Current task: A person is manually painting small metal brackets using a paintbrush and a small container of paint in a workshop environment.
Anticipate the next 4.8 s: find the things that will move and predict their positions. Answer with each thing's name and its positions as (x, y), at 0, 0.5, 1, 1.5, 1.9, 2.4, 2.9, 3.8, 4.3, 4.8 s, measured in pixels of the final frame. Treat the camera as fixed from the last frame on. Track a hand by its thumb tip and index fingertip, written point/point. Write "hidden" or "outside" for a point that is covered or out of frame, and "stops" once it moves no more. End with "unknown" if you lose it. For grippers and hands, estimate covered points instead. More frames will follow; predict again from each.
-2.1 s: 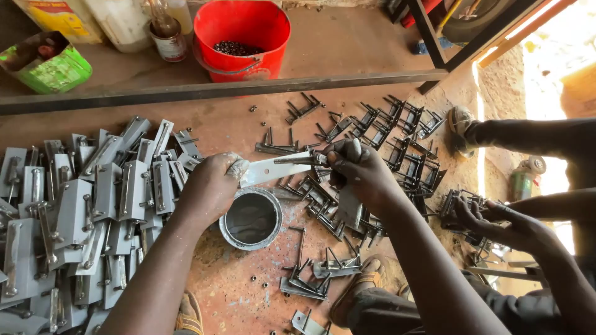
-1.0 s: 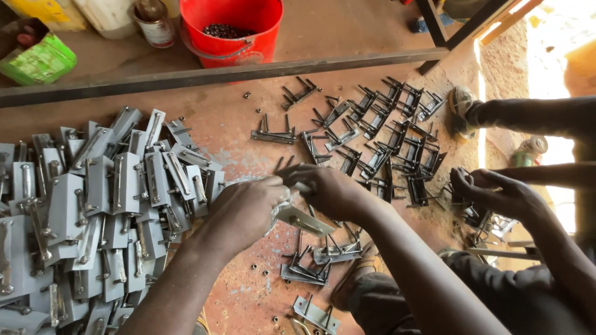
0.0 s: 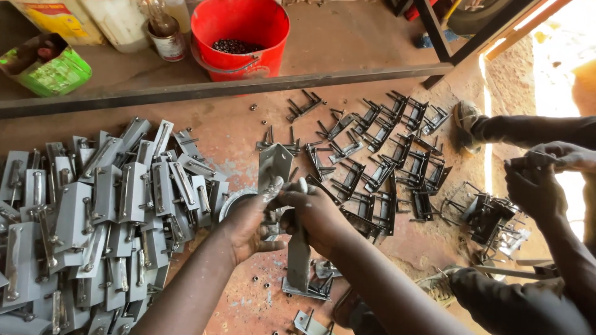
paintbrush coated in gray paint: (299, 244) (302, 230) (272, 200) (288, 193) (308, 177) (318, 149) (299, 162) (310, 171) (338, 166) (308, 234)
metal angle bracket: (274, 177) (243, 180) (233, 221) (245, 225) (244, 213) (230, 150) (206, 144) (204, 144) (247, 240) (268, 203)
left hand: (283, 177)/(292, 202) (243, 194)/(217, 208) (245, 226)/(207, 234) (232, 230)/(204, 238) (235, 212)/(205, 224) (237, 178)/(189, 145) (228, 166)/(174, 125) (223, 171)/(173, 126) (240, 241)/(214, 234) (249, 216)/(237, 242)
right hand: (277, 195)/(274, 199) (290, 198)/(287, 215) (275, 200)/(277, 202) (284, 189)/(291, 187) (307, 174)/(311, 178) (346, 135)/(338, 152) (314, 153)/(315, 163) (319, 158)/(318, 166) (324, 181)/(326, 184) (300, 242)/(312, 244)

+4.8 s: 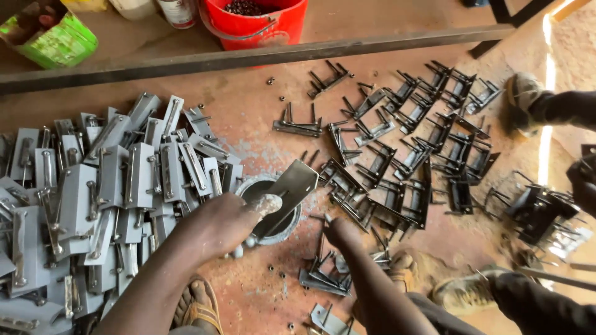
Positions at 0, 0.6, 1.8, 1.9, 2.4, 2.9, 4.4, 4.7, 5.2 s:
paintbrush coated in gray paint: (329, 221) (331, 218) (365, 212) (361, 212) (354, 217) (358, 220) (357, 213) (349, 227) (352, 225)
metal angle bracket: (284, 195) (285, 189) (290, 177) (291, 177) (286, 177) (298, 179) (282, 173) (276, 184) (282, 188)
metal strip with two bolts: (321, 239) hidden (337, 189) (333, 190) (323, 189) (326, 206) (314, 187) (308, 198) (307, 202)
left hand: (260, 211)/(248, 239) (266, 150)/(290, 221) (268, 153)/(301, 212) (273, 153)/(298, 215) (269, 157)/(300, 202) (282, 166)/(303, 219) (264, 157)/(303, 194) (270, 154)/(313, 193) (272, 158)/(318, 183)
right hand: (320, 231)/(333, 233) (326, 228)/(336, 226) (324, 176)/(321, 166) (316, 179)/(315, 162) (314, 180)/(313, 171) (314, 194)/(321, 117) (302, 194)/(311, 132) (285, 206)/(285, 161) (289, 215)/(291, 169)

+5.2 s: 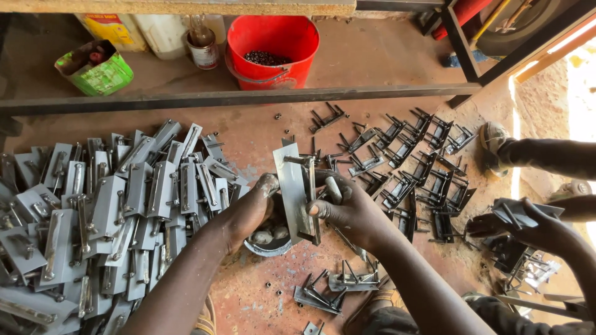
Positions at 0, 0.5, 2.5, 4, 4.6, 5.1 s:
paintbrush coated in gray paint: (345, 219) (344, 220) hidden hidden (353, 239) (318, 196)
metal angle bracket: (293, 191) (303, 199) hidden hidden hidden hidden
metal angle bracket: (317, 301) (317, 301) hidden (282, 304) (350, 197) (278, 147)
left hand: (288, 167)/(319, 191) (292, 188)/(308, 221) (284, 146)/(287, 145) (308, 155)/(300, 174) (317, 205)/(310, 206) (275, 169)/(281, 168)
right hand: (299, 207)/(300, 179) (292, 210)/(307, 190) (293, 282)/(293, 281) (293, 282)/(288, 281) (367, 206)/(364, 196) (338, 179)/(329, 194)

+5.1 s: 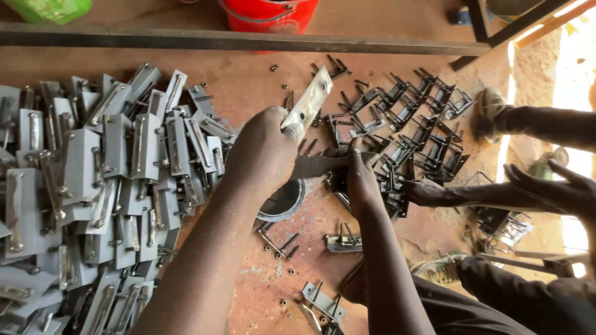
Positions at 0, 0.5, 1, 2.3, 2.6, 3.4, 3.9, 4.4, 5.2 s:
paintbrush coated in gray paint: (326, 165) (307, 171) (290, 176) (337, 123) (342, 119) (361, 116) (353, 112) (367, 107) (393, 98)
metal angle bracket: (306, 105) (282, 99) (293, 95) (292, 122) (287, 120) (290, 116) (293, 118) (284, 116) (287, 117)
left hand: (292, 134)/(296, 132) (272, 129)/(277, 122) (273, 112)/(274, 102) (265, 109)/(259, 107) (267, 107)/(262, 105) (247, 101)/(243, 100) (251, 104)/(247, 105) (239, 101)/(245, 104) (234, 119)/(240, 123)
right hand: (352, 146)/(337, 163) (272, 187)/(271, 184) (290, 173)/(291, 169) (364, 114)/(356, 124) (367, 112)/(362, 121) (379, 103)/(376, 108) (377, 97)/(370, 104) (390, 94)/(384, 101) (409, 93)/(404, 93)

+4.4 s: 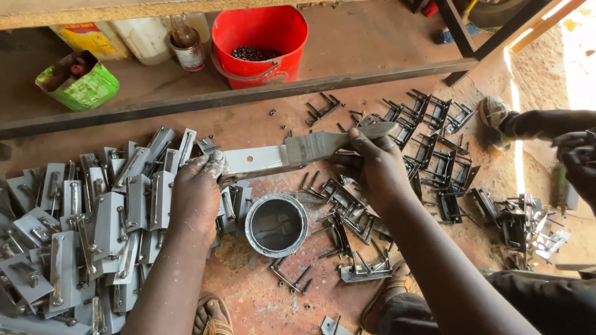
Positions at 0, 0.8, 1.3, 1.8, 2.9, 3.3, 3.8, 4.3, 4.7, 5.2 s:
paintbrush coated in gray paint: (335, 142) (356, 132) (315, 150) (297, 161) (345, 133) (280, 186) (356, 124) (299, 161) (359, 125) (375, 128)
metal angle bracket: (261, 162) (264, 162) (266, 166) (274, 158) (266, 166) (253, 156) (262, 159) (267, 151) (263, 155) (271, 161)
left hand: (219, 156)/(227, 156) (217, 171)/(224, 173) (229, 165)/(236, 172) (228, 168)/(237, 177) (227, 172)/(234, 177) (210, 177)/(219, 178) (215, 177)/(223, 177) (220, 169)/(230, 173) (219, 163)/(223, 173) (225, 160)/(233, 164)
right hand: (352, 130)/(351, 135) (367, 126)/(367, 126) (328, 147)/(322, 138) (313, 154)/(308, 149) (354, 126)/(352, 120) (278, 189)/(268, 184) (371, 120)/(364, 111) (320, 151)/(312, 139) (373, 126)/(365, 114) (382, 123)/(377, 118)

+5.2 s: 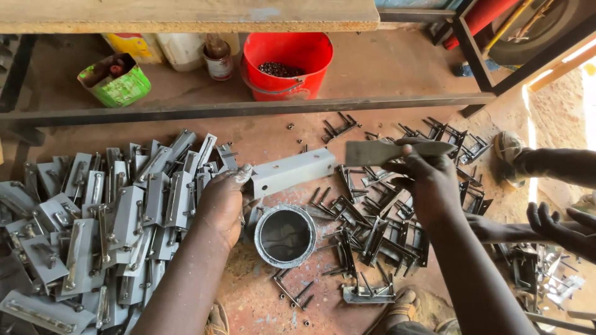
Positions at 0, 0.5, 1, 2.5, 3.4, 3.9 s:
paintbrush coated in gray paint: (396, 152) (374, 164) (390, 166) (356, 179) (379, 196) (330, 176)
metal angle bracket: (292, 172) (304, 176) (267, 210) (304, 180) (317, 190) (302, 180)
left hand: (250, 167)/(256, 172) (269, 173)/(273, 174) (250, 206)/(255, 206) (273, 185)/(267, 177) (286, 198)/(288, 207) (263, 184)/(271, 191)
right hand: (403, 149)/(398, 143) (379, 156)/(377, 153) (394, 157)/(393, 159) (350, 199)/(342, 184) (370, 183)/(361, 182) (351, 168)/(340, 173)

